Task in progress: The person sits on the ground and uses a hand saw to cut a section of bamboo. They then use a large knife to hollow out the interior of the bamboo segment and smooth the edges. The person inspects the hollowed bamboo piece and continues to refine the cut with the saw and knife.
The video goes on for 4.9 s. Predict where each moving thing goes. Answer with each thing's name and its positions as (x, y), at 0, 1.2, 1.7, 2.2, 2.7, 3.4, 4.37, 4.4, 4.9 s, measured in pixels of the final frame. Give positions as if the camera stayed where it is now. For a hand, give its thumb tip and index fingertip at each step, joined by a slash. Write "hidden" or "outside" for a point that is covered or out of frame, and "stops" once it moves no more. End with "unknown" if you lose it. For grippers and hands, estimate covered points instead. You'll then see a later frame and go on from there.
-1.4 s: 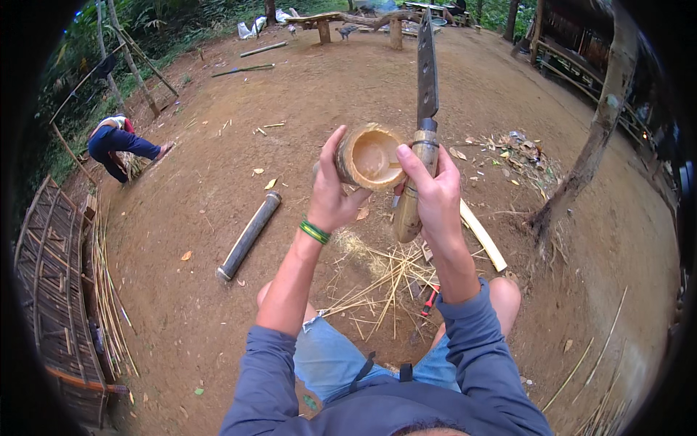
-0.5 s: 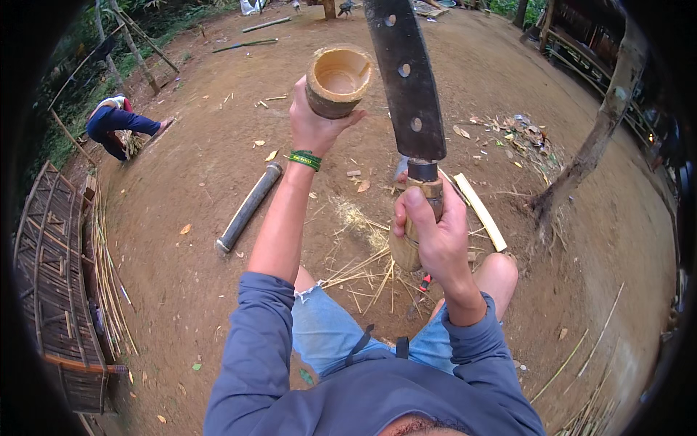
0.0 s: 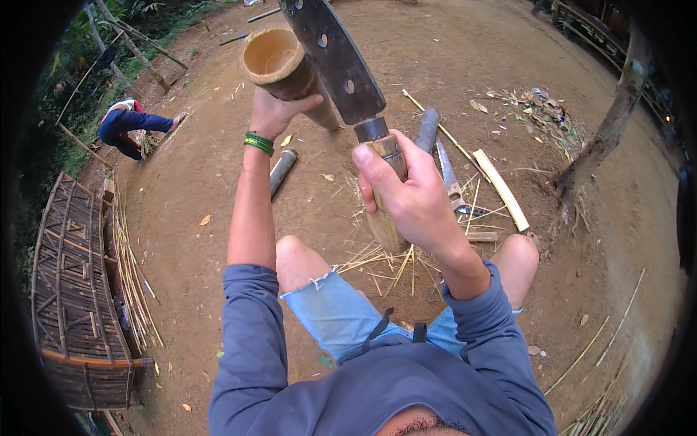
long dark bamboo pole with notched end: (294, 78) (253, 86) (289, 70) (338, 76) (333, 84) (309, 97) (280, 102) (280, 104) (330, 174)
large knife with holes in the blade: (359, 109) (431, 191) (421, 132) (531, 91) (384, 118) (346, 132) (416, 112) (415, 116) (406, 190)
left hand: (320, 99)/(303, 70) (236, 92)/(229, 65) (307, 89)/(293, 61) (344, 111)/(331, 67) (351, 113)/(325, 72) (348, 108)/(312, 90) (298, 117)/(274, 94) (299, 121)/(276, 96) (349, 191)/(322, 155)
right hand: (354, 152)/(357, 157) (426, 218)/(431, 221) (423, 188)/(422, 181) (464, 201)/(444, 150) (393, 172)/(397, 169) (347, 199)/(367, 182) (396, 172)/(399, 160) (394, 179)/(399, 166) (399, 268)/(409, 252)

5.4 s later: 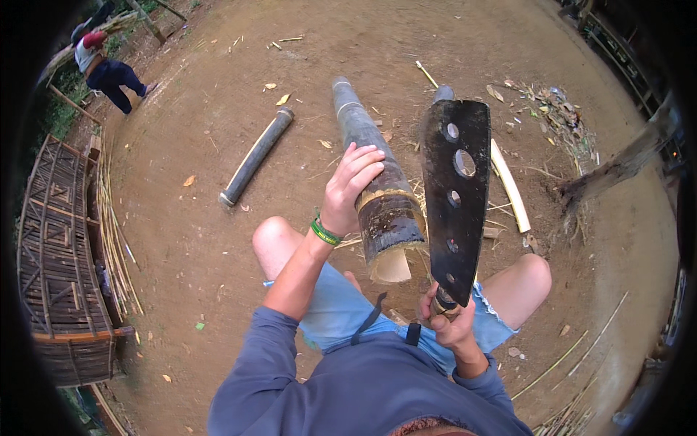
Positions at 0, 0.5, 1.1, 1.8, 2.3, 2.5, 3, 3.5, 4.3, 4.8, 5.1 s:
long dark bamboo pole with notched end: (378, 174) (392, 162) (396, 161) (399, 127) (392, 116) (382, 123) (394, 149) (401, 159) (407, 143) (424, 126) (417, 129)
large knife with holes in the blade: (453, 229) (513, 219) (512, 235) (621, 246) (470, 155) (514, 155) (491, 208) (501, 216) (470, 179) (488, 159) (492, 160)
left hand: (388, 195)/(382, 163) (405, 172)/(399, 136) (417, 190)/(415, 154) (416, 139)/(405, 89) (408, 131)/(397, 80) (399, 139)/(389, 89) (412, 172)/(410, 127) (415, 178)/(416, 134) (427, 164)/(424, 114) (439, 147)/(437, 97) (432, 154)/(431, 100)
right hand: (433, 319)/(428, 292) (459, 324)/(453, 287) (451, 323)/(452, 298) (502, 328)/(503, 270) (458, 240)/(456, 226) (471, 261)/(471, 245) (451, 306)/(458, 285) (449, 311)/(459, 293) (450, 268)/(466, 259) (473, 242)/(481, 238) (478, 257)/(474, 244)

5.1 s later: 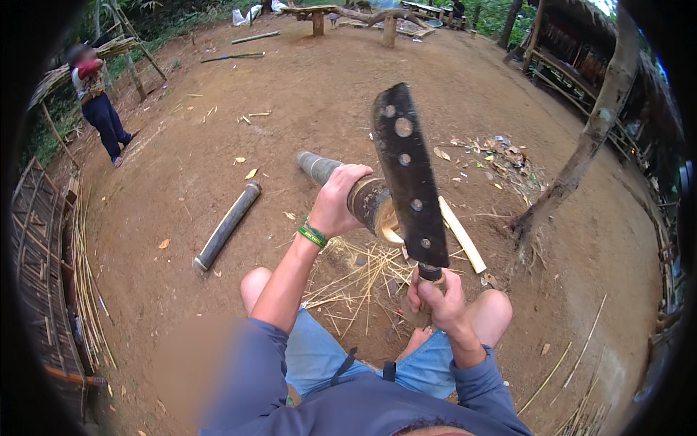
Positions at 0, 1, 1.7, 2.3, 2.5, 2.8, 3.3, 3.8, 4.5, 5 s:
long dark bamboo pole with notched end: (359, 194) (351, 202) (371, 201) (316, 204) (287, 202) (226, 164) (222, 150) (292, 152) (358, 185) (398, 213)
large knife with holes in the blade: (417, 207) (394, 217) (424, 216) (446, 231) (410, 240) (393, 239) (414, 253) (450, 275) (444, 265) (444, 265)
left hand: (374, 213)/(368, 169) (366, 210)/(360, 175) (384, 216)/(381, 178) (339, 201)/(300, 168) (321, 193)/(282, 169) (237, 145)/(198, 154) (239, 152)/(191, 151) (314, 159)/(272, 133) (411, 231)/(402, 180) (357, 231)/(376, 183)
right hand: (416, 283)/(414, 276) (405, 282)/(410, 271) (423, 293)/(425, 282) (432, 315)/(433, 304) (410, 307)/(413, 299) (394, 283)/(396, 287) (409, 270)/(410, 277) (437, 292)/(452, 291) (362, 211)/(380, 195) (459, 243)/(471, 218)

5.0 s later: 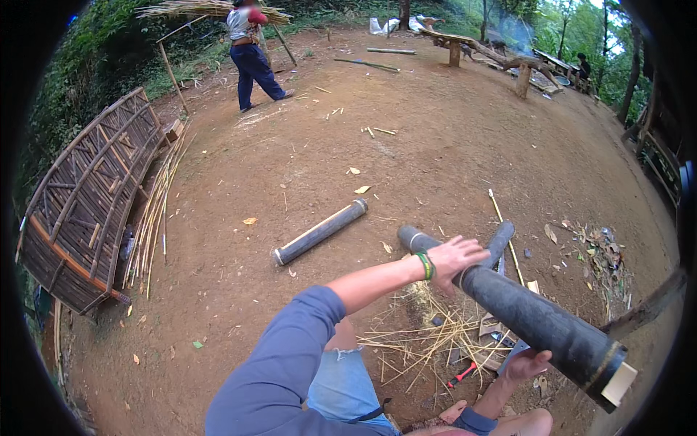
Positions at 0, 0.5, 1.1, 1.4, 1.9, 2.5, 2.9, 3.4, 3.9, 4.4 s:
long dark bamboo pole with notched end: (501, 296) (488, 303) (364, 286) (360, 322) (369, 311) (352, 324) (357, 333) (355, 332) (352, 330) (362, 327)
hand saw with wooden handle: (490, 322) (490, 322) (490, 322) (490, 322) (490, 322) (501, 293) (506, 296) (514, 302) (517, 309) (477, 344)
left hand: (452, 297)/(491, 256) (445, 310)/(472, 279) (317, 296)/(315, 280) (320, 328)/(322, 306) (406, 304)/(411, 275) (424, 339)/(425, 316) (424, 350)/(425, 322) (419, 349)/(419, 320) (421, 347)/(419, 309) (421, 341)/(419, 313)
right hand: (543, 353)/(563, 328) (584, 352)/(577, 303) (417, 270)/(428, 264) (416, 313)/(422, 313) (409, 301)/(422, 299) (488, 328)/(502, 334) (491, 328)/(506, 328) (512, 323)/(511, 326) (498, 350)/(492, 354) (454, 366)/(456, 369)

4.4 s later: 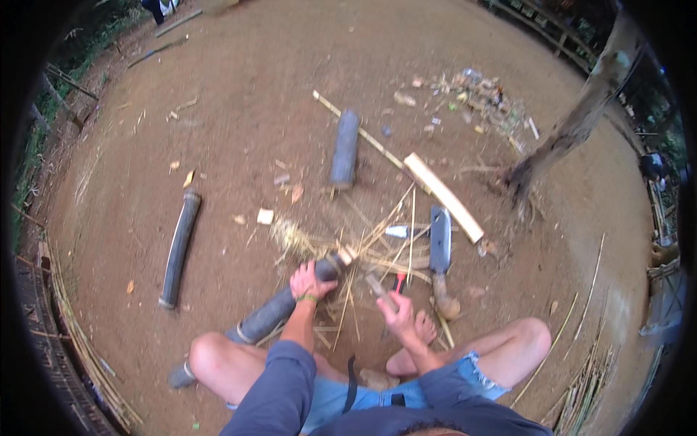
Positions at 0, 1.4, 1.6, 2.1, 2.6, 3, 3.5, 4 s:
long dark bamboo pole with notched end: (270, 314) (262, 316) (260, 317) (261, 317) (261, 315) (263, 315) (258, 303) (257, 307)
hand saw with wooden handle: (372, 281) (360, 256) (358, 258) (362, 256) (365, 258) (368, 253) (367, 256) (388, 269)
left hand: (332, 286)/(309, 261) (335, 278)/(313, 259) (334, 278)/(313, 260) (334, 279)/(312, 259) (333, 280)/(310, 260) (331, 280)/(308, 260) (322, 272)/(303, 251) (324, 273)/(305, 250)
right hand: (376, 300)/(382, 298) (383, 292)/(386, 301) (382, 293)/(386, 302) (383, 292)/(387, 302) (382, 294)/(386, 305) (385, 296)/(386, 301) (381, 298)/(384, 307) (390, 290)/(394, 295)

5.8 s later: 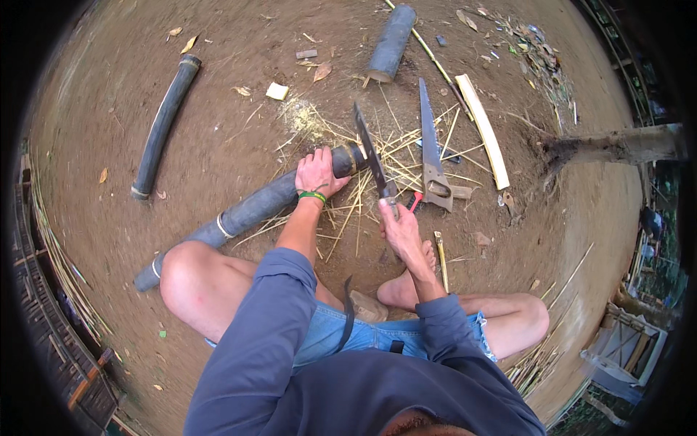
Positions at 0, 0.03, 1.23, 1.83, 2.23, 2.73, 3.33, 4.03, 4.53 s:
large knife with holes in the blade: (378, 177) (380, 173) (476, 191) (476, 197) stops
hand saw with wooden handle: (431, 153) (431, 153) (431, 153) (427, 167) (392, 211) (396, 206) (393, 198) (402, 221) (390, 202)
right hand: (381, 202)/(384, 211) (383, 200)/(384, 208) (456, 205)/(470, 195) (423, 214)/(427, 217) (410, 258)/(412, 255) (416, 255)/(417, 253) (414, 253)/(415, 247) (418, 263)/(419, 259) (411, 256)/(413, 255)

